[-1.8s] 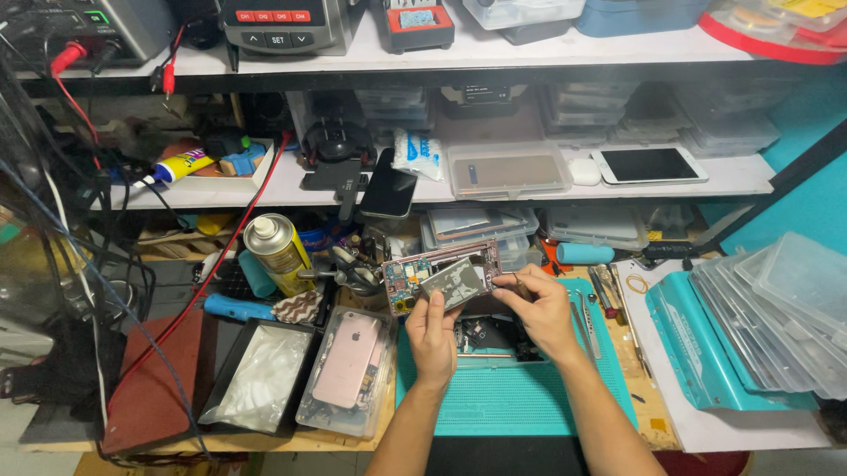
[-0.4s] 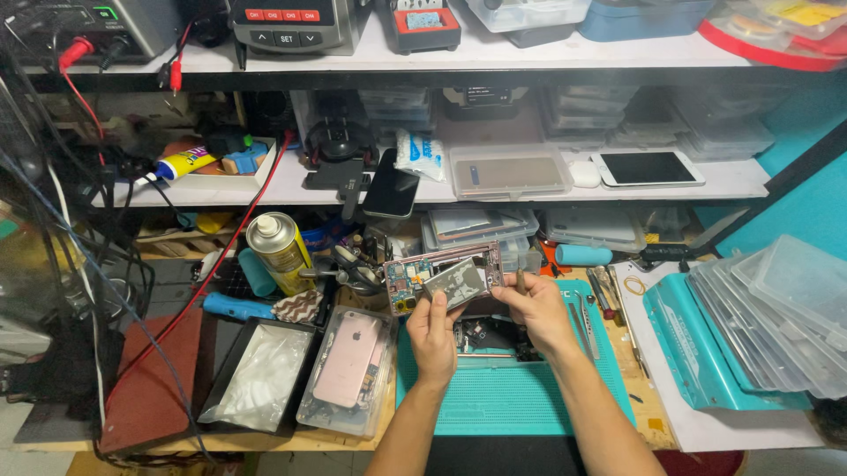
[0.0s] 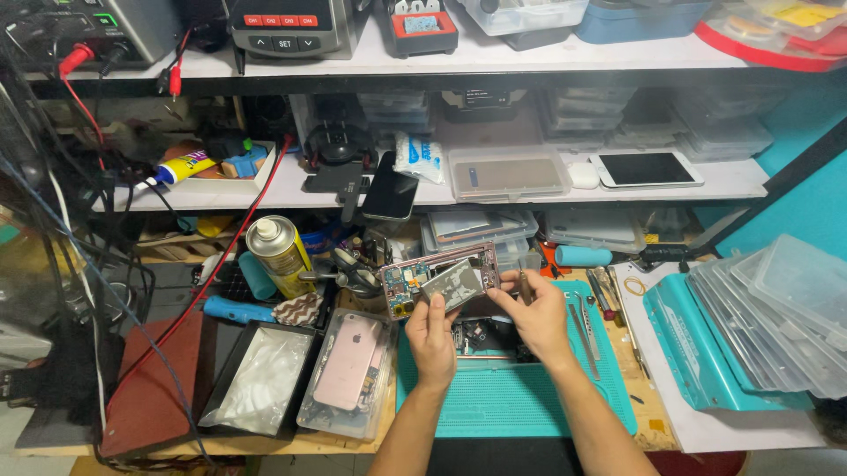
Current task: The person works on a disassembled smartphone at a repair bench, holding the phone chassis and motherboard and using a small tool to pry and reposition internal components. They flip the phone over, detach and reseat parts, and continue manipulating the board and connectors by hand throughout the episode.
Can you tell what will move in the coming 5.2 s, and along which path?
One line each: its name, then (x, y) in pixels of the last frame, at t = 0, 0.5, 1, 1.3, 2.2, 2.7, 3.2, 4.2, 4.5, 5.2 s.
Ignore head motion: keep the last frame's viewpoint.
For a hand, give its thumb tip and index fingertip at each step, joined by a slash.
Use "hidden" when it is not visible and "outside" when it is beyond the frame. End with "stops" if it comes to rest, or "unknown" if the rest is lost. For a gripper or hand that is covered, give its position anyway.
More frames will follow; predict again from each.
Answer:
pink smartphone chassis with motherboard: (439, 279) (441, 291) (436, 293) (437, 291) (435, 285) (437, 278) (433, 275) (469, 289) stops
grey phone battery: (453, 287) (462, 298) (458, 297) (458, 295) (449, 291) (446, 285) (443, 281) (470, 289) (474, 299) (488, 286)
thin metal tweezers: (524, 287) (513, 287) (511, 290) (512, 288) (515, 283) (514, 282) (510, 285) (552, 285) (522, 296) (532, 286)
left hand: (434, 300)/(450, 292) (452, 316)/(459, 314) (447, 317)/(455, 313) (450, 318)/(457, 312) (432, 308)/(442, 294) (428, 297)/(441, 292) (425, 288)/(440, 283) (457, 281)/(468, 286) (463, 289)/(471, 297) (475, 289)/(477, 292)
right hand: (493, 293)/(500, 284) (488, 288)/(490, 284) (483, 291)/(489, 287) (483, 290)/(488, 286) (490, 292)/(485, 286) (488, 294)/(487, 292) (485, 294)/(482, 292) (527, 283)/(525, 275) (500, 303)/(498, 294) (511, 292)/(506, 288)

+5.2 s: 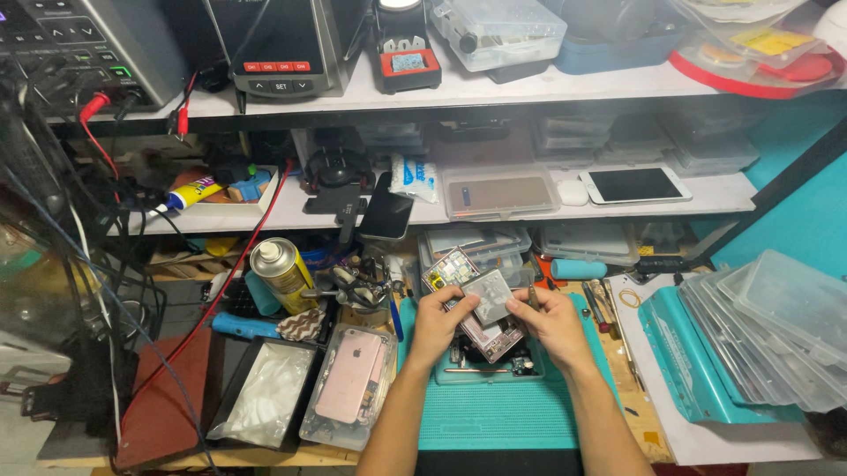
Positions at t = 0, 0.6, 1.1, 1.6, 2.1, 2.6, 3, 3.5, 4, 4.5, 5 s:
pink smartphone chassis with motherboard: (474, 304) (479, 306) (485, 302) (483, 303) (480, 292) (482, 286) (481, 286) stops
grey phone battery: (488, 297) (495, 302) (505, 293) (506, 294) (539, 282) (490, 295) (490, 299) (491, 295) (490, 291) (491, 292) (486, 286)
thin metal tweezers: (532, 297) (534, 297) (541, 292) (542, 293) (582, 288) (511, 342) (511, 336) (508, 334) (502, 331) (499, 333) (507, 325)
left hand: (475, 301)/(477, 304) (481, 299)/(480, 303) (489, 300)/(490, 298) (489, 303)/(488, 301) (476, 304)/(448, 256) (482, 307)/(444, 251) (478, 301)/(440, 252) (480, 301)/(442, 251) (477, 300)/(441, 253) (479, 297)/(443, 252) (471, 296)/(437, 251)
right hand: (511, 304)/(507, 299) (513, 310)/(507, 299) (521, 299)/(515, 292) (518, 300)/(516, 296) (553, 283)/(556, 282) (500, 316)/(509, 314) (499, 307)/(511, 306) (502, 305)/(510, 302) (495, 307)/(505, 309) (497, 304)/(507, 313) (490, 307)/(494, 295)

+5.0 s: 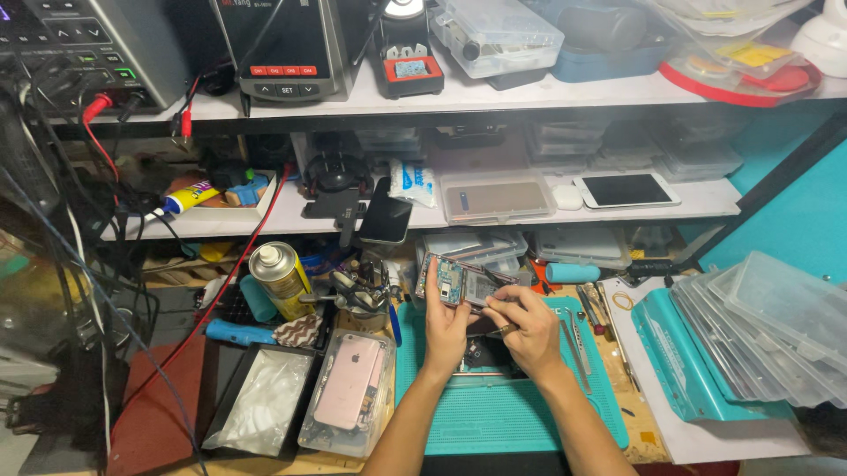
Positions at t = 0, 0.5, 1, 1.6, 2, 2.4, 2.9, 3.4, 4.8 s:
pink smartphone chassis with motherboard: (471, 288) (474, 286) (480, 288) (479, 300) (475, 324) (487, 296) (495, 301) (496, 301) (486, 296)
grey phone battery: (482, 291) (487, 291) (492, 297) (484, 313) (474, 338) (479, 310) (487, 315) (487, 315) (478, 310)
thin metal tweezers: (503, 329) (515, 311) (532, 300) (544, 293) (524, 310) (532, 298) (540, 291) (541, 293) (531, 286)
left hand: (467, 302)/(432, 257) (470, 302)/(437, 257) (473, 308)/(443, 258) (468, 312)/(440, 254) (467, 320)/(428, 256) (482, 316)/(484, 295) (489, 318)/(489, 292) (490, 318)/(490, 293) (494, 304)/(482, 295)
right hand: (486, 312)/(490, 299) (491, 312)/(497, 295) (493, 317)/(520, 265) (517, 293)/(509, 284) (500, 322)/(492, 317) (507, 302)/(504, 297) (529, 300)/(511, 287) (514, 297)/(514, 296) (498, 288)/(498, 288)

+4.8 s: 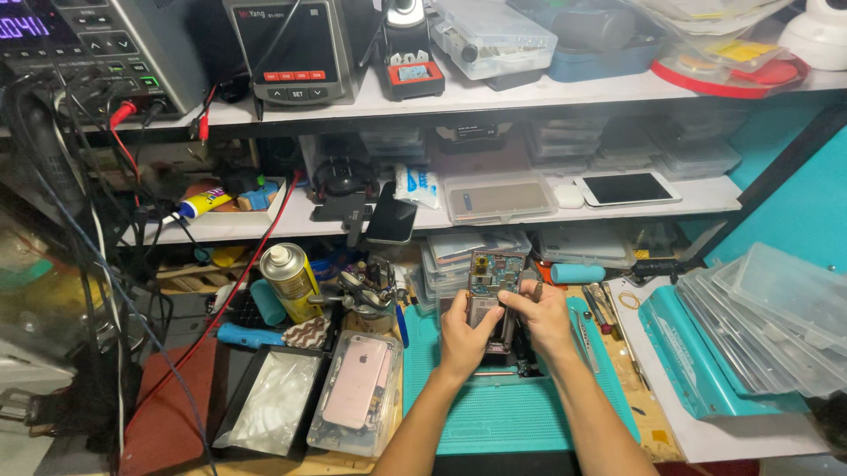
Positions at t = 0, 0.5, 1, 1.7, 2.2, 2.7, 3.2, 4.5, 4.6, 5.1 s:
pink smartphone chassis with motherboard: (492, 301) (484, 305) (476, 306) (472, 312) (473, 318) (475, 322) (483, 312) stops
grey phone battery: (484, 315) (481, 322) (476, 323) (472, 328) (472, 335) (473, 338) (478, 328) stops
thin metal tweezers: (537, 291) (535, 298) (534, 307) (524, 303) (518, 299) (510, 303) (520, 297) (526, 303) stops
left hand: (500, 308)/(488, 300) (486, 297)/(482, 290) (481, 300)/(469, 296) (480, 304)/(468, 300) (476, 304)/(471, 294) (476, 304)/(472, 295) (480, 300)/(478, 301) (469, 301)/(476, 303) stops
right hand: (504, 293)/(505, 293) (509, 293)/(510, 279) (509, 306)/(496, 296) (503, 300)/(491, 302) (486, 306)/(484, 295) (487, 304)/(482, 306) (499, 296)/(496, 301) stops

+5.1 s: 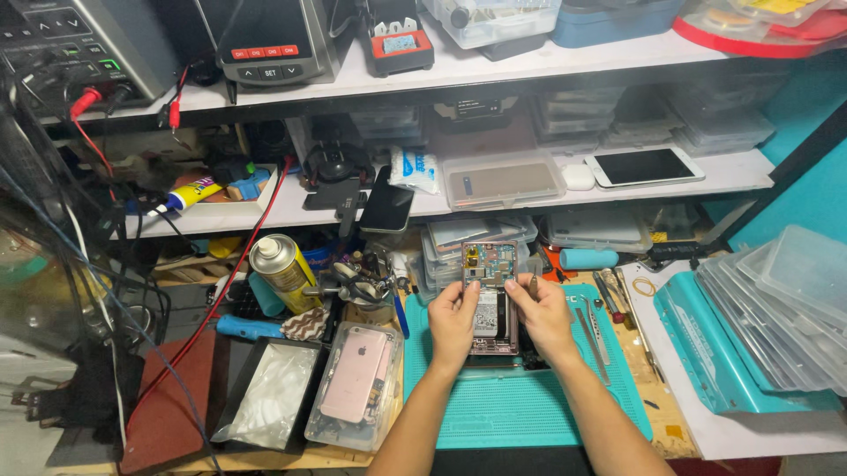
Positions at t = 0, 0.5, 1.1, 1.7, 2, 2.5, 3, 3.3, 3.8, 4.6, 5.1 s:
pink smartphone chassis with motherboard: (491, 299) (490, 296) (490, 297) (490, 298) (496, 295) (489, 284) (477, 293) (475, 291) (471, 292) (477, 288) (478, 286)
grey phone battery: (484, 315) (485, 312) (485, 313) (485, 314) (489, 310) (483, 302) (475, 310) (471, 308) (467, 311) (474, 306) (473, 305)
thin metal tweezers: (533, 287) (532, 285) (533, 285) (532, 287) (538, 284) (519, 272) (508, 275) (504, 274) (502, 278) (520, 276) (519, 277)
left hand: (476, 285)/(482, 283) (474, 280)/(477, 294) (477, 280)/(472, 302) (475, 283)/(473, 300) (478, 288)/(487, 281) (477, 278)/(483, 272) (462, 287)/(470, 283) (460, 285)/(467, 279) (456, 288)/(464, 280) (461, 285)/(469, 276) (462, 282)/(469, 276)
right hand: (511, 284)/(505, 288) (509, 281)/(502, 284) (511, 282)/(503, 285) (510, 283)/(504, 286) (518, 281)/(513, 285) (486, 274)/(491, 272) (474, 281)/(486, 276) (469, 279)/(479, 274) (466, 283)/(475, 280) (493, 275)/(489, 271) (492, 276)/(490, 273)

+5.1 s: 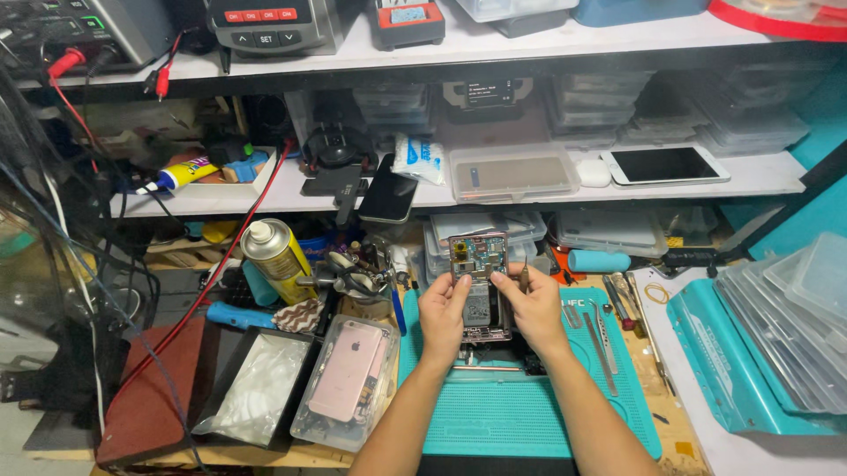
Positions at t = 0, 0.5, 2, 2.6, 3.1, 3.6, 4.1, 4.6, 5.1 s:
pink smartphone chassis with motherboard: (480, 286) (480, 287) (489, 282) (489, 282) (486, 284) (494, 277) (453, 274) (457, 282) (472, 270)
grey phone battery: (475, 304) (475, 304) (482, 299) (482, 299) (480, 300) (487, 294) (449, 294) (454, 299) (473, 288)
thin metal tweezers: (524, 278) (523, 276) (533, 276) (534, 277) (531, 277) (537, 268) (562, 290) (546, 312) (586, 270)
black flex cable: hidden hidden hidden hidden hidden hidden (537, 323) (523, 321) (553, 269)
left hand: (465, 280)/(472, 274) (467, 276)/(473, 277) (472, 273)/(481, 270) (470, 273)/(481, 271) (469, 273)/(477, 270) (479, 270)/(482, 264) (447, 277)/(446, 262) (449, 281)/(449, 266) (469, 292)/(458, 251)
right hand: (496, 276)/(494, 272) (495, 275)/(491, 273) (505, 271)/(502, 267) (506, 271)/(503, 265) (502, 273)/(499, 267) (511, 264)/(506, 262) (551, 297)/(552, 294) (528, 328)/(539, 328) (560, 272)/(561, 276)

